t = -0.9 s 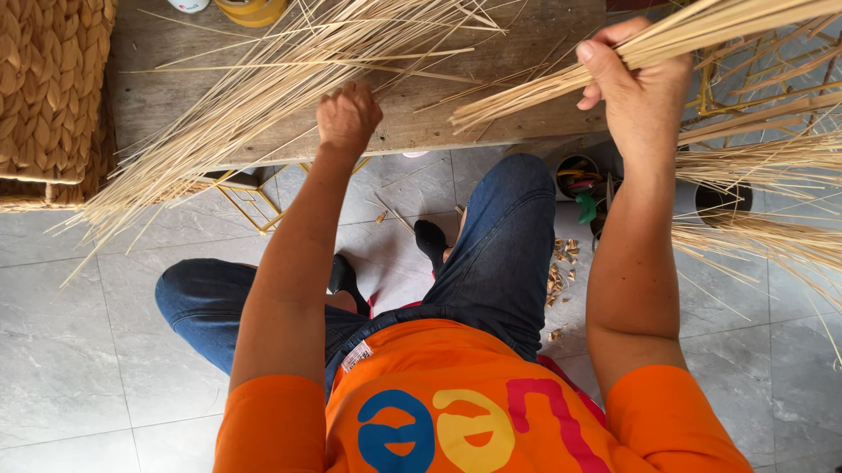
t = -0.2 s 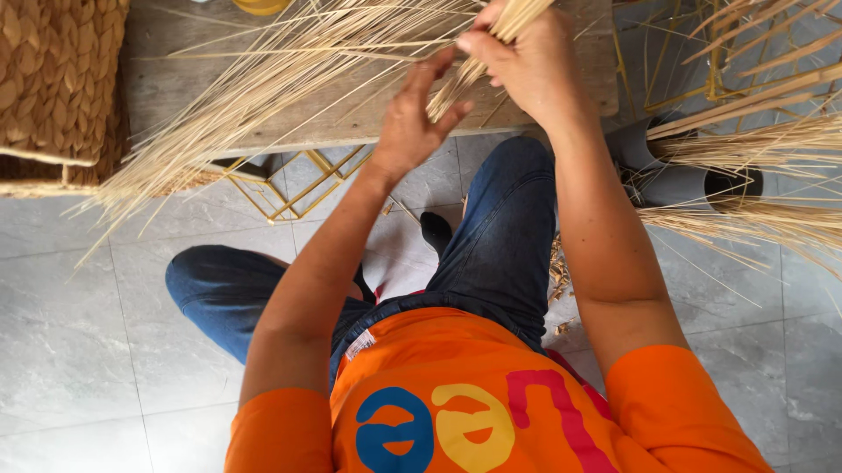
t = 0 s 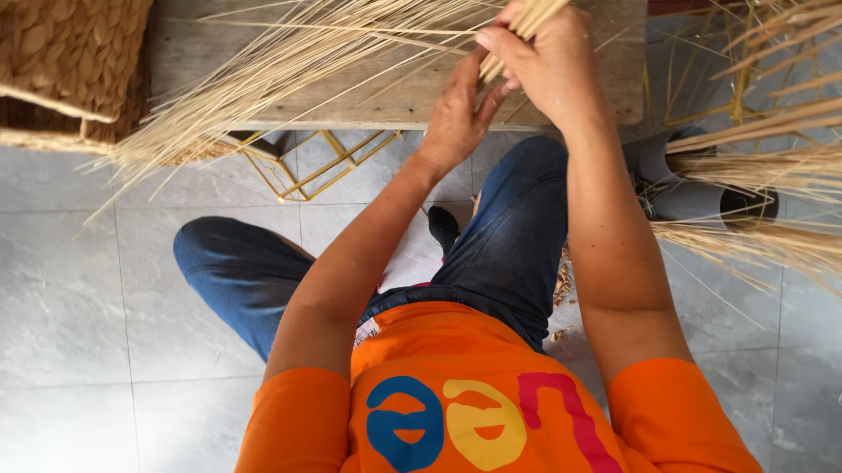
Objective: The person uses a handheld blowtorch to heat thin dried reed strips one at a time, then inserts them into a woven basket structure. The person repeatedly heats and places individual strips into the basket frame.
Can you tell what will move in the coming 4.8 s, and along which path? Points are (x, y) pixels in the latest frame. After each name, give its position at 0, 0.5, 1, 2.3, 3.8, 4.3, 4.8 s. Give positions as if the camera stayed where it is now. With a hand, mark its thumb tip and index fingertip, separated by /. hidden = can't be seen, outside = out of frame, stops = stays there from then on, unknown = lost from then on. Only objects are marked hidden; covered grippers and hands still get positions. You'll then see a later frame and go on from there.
bundle of dried reed strips: (529, 21) (554, 64) (516, 100) (111, 246) (150, 258) (169, 291) (163, 282)
left hand: (509, 86)/(488, 43) (460, 174)/(447, 167) (436, 193)/(431, 208) (173, 284)/(175, 283) (199, 306)/(210, 304) (206, 312)/(214, 326) (211, 302)/(216, 324)
right hand: (485, 32)/(491, 32) (480, 112)/(479, 111) (447, 151)/(448, 150) (472, 161)/(468, 156) (503, 174)/(492, 179) (540, 220)/(533, 215) (485, 238)/(491, 220)

